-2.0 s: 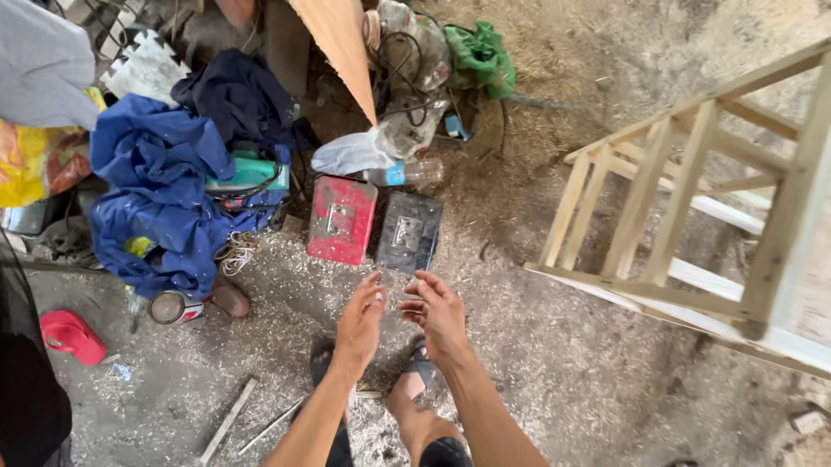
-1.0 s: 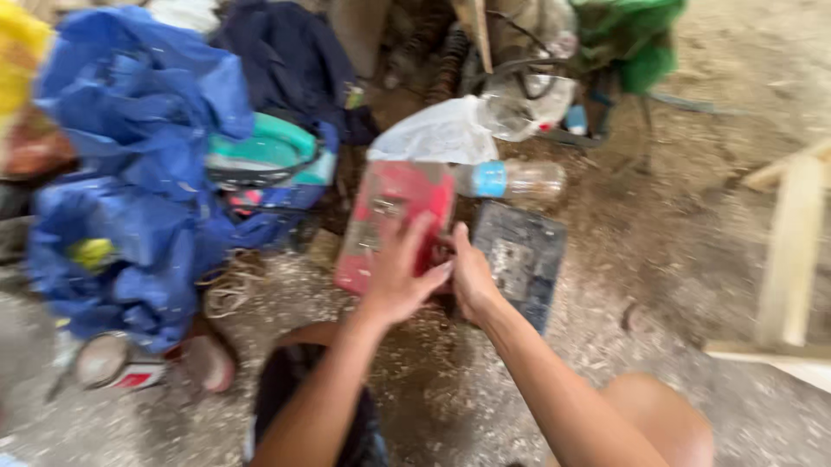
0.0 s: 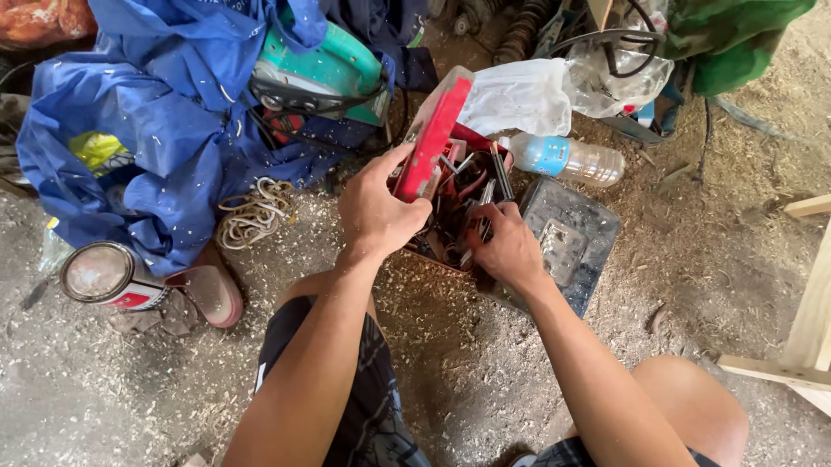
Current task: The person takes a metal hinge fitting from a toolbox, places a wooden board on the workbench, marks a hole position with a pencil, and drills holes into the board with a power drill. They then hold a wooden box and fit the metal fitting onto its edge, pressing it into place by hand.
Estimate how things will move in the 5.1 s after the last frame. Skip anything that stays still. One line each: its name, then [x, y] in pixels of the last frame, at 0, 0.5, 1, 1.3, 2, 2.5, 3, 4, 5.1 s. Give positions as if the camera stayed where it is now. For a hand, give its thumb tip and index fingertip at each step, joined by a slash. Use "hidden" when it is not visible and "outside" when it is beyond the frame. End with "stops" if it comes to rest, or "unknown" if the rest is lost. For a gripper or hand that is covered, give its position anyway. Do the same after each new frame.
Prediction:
red metal toolbox: [441, 182] [438, 181] [435, 168] [427, 170] [431, 176] [444, 172] [449, 170] [434, 176] [449, 173]
left hand: [417, 201]/[410, 147] [405, 191]/[396, 141] [399, 186]/[393, 143] [396, 181]/[388, 136] [399, 183]/[392, 136] [405, 181]/[398, 137] [410, 187]/[403, 141] [402, 186]/[394, 140] [429, 204]/[424, 157]
right hand: [472, 233]/[477, 215] [472, 228]/[481, 208] [430, 215]/[428, 175] [453, 180]/[455, 155] [449, 196]/[448, 171] [430, 225]/[480, 188] [409, 227]/[450, 177] [486, 201]/[496, 191] [444, 222]/[444, 194]

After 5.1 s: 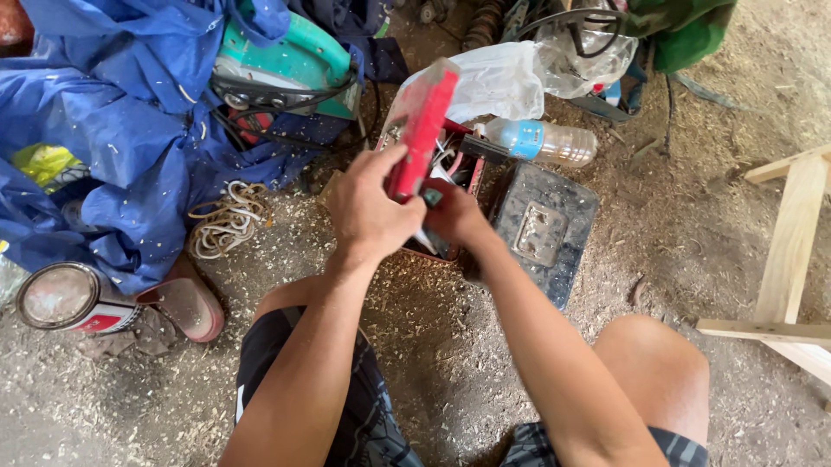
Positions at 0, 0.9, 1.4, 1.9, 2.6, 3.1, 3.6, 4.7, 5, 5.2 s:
red metal toolbox: [428, 162] [435, 179] stops
black metal toolbox: [541, 233] [548, 228] [552, 231] [554, 225] [555, 228] [555, 230] [556, 229] [560, 216] [545, 225] [549, 227]
small metal fitting: hidden hidden hidden hidden hidden [519, 235] [520, 245] [576, 237] [613, 246] [650, 254]
left hand: [411, 195]/[402, 147] [559, 241]/[563, 190] [508, 216]/[528, 156] [515, 212]/[532, 152] [517, 213]/[532, 155] [516, 216]/[534, 155] [515, 217]/[534, 155] [566, 242]/[575, 183] [555, 243]/[562, 192] [556, 248]/[560, 203]
right hand: [425, 214]/[422, 186] [574, 195]/[559, 215] [564, 232]/[556, 210] [493, 245]/[491, 237] [481, 256]/[484, 248] [520, 240]/[522, 229] [517, 232]/[522, 223] [594, 201]/[572, 215] [566, 230]/[566, 243] [581, 224]/[595, 217]

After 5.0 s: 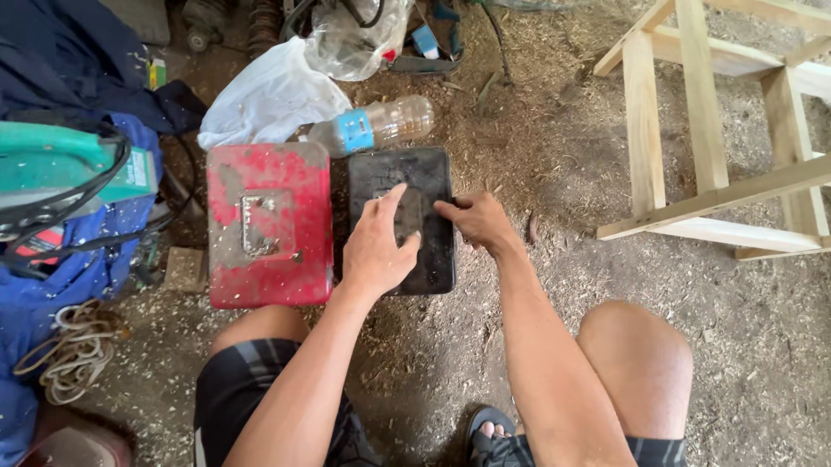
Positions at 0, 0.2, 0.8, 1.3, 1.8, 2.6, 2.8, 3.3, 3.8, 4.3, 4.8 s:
small metal fitting: [466, 217] [490, 219] [805, 247] hidden hidden hidden hidden hidden hidden hidden hidden
left hand: [415, 236]/[400, 183] [417, 241]/[403, 194] [656, 304]/[612, 219] unknown
right hand: [439, 208]/[449, 217] [450, 196]/[464, 182] [685, 315]/[687, 233] unknown

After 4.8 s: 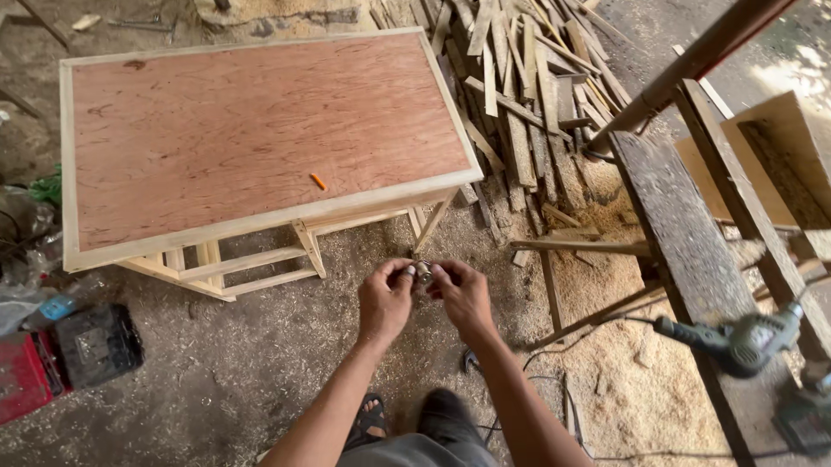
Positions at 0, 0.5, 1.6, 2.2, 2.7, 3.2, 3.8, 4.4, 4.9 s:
small metal fitting: [422, 272] [350, 203] [358, 184] stops
wooden drawer box: [377, 210] hidden hidden hidden [390, 248] [392, 242] [414, 309] [505, 335] [566, 295]
left hand: [409, 271]/[413, 269] [338, 209]/[340, 209] [388, 257]/[377, 225] [378, 266]/[362, 238] [374, 261]/[349, 231] [328, 273]/[301, 258] [357, 365]/[343, 348] [428, 321]/[427, 329] [543, 260]/[531, 258]
right hand: [437, 271]/[433, 268] [388, 216]/[383, 222] [415, 226]/[391, 229] [410, 222]/[382, 218] [429, 256]/[399, 253] [396, 261]/[407, 266] [447, 368]/[453, 372] [590, 372]/[561, 362] [602, 330]/[585, 315]

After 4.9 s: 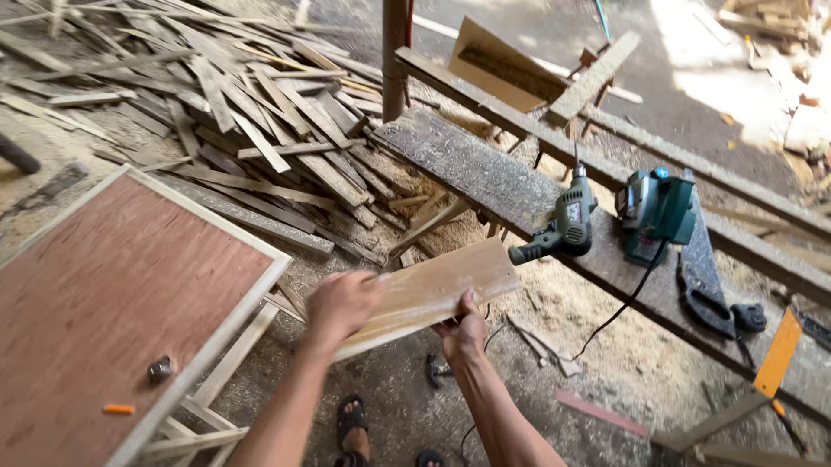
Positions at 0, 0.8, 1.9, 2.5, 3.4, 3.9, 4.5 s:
wooden drawer box: [422, 298] [438, 219] [453, 224] [453, 223] [449, 216] stops
left hand: [379, 292]/[374, 293] [460, 208]/[438, 197] [430, 228]/[471, 196] [430, 238]/[471, 196] [433, 238]/[444, 192] [403, 258]/[385, 218] [229, 328]/[188, 310]
right hand: [472, 295]/[456, 291] [490, 244]/[477, 239] [492, 258]/[474, 258] [494, 253]/[470, 259] [466, 232]/[441, 252] [423, 236]/[403, 259] [240, 301]/[245, 312]

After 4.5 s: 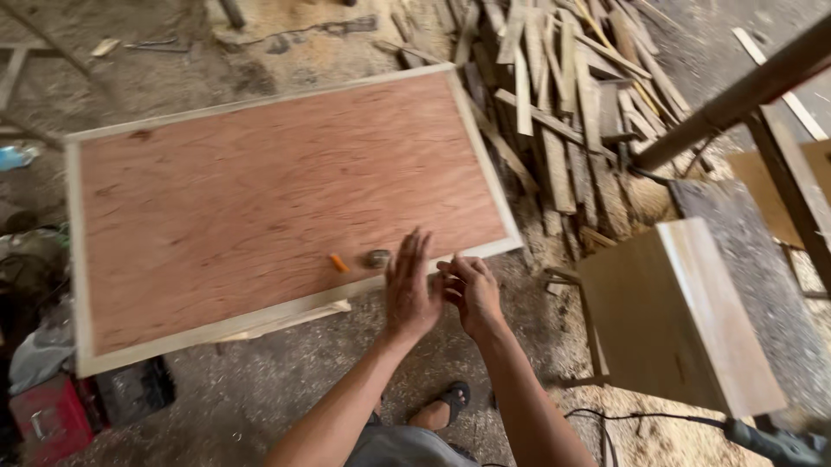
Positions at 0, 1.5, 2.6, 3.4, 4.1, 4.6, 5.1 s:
small metal fitting: [377, 259] [659, 326] [713, 330] stops
short orange pencil: [339, 262] [616, 303] [712, 364] [709, 377] hidden hidden hidden
left hand: [439, 271]/[426, 235] [606, 302]/[618, 298] [702, 350]/[717, 328] [685, 312]/[734, 274] [660, 291]/[697, 254] [646, 335]/[697, 326] [661, 342]/[699, 330]
right hand: [460, 255]/[453, 264] [647, 323]/[661, 326] [721, 375]/[711, 371] [691, 361]/[702, 373] [684, 328]/[709, 349] [676, 345]/[694, 358] [681, 342]/[704, 353]

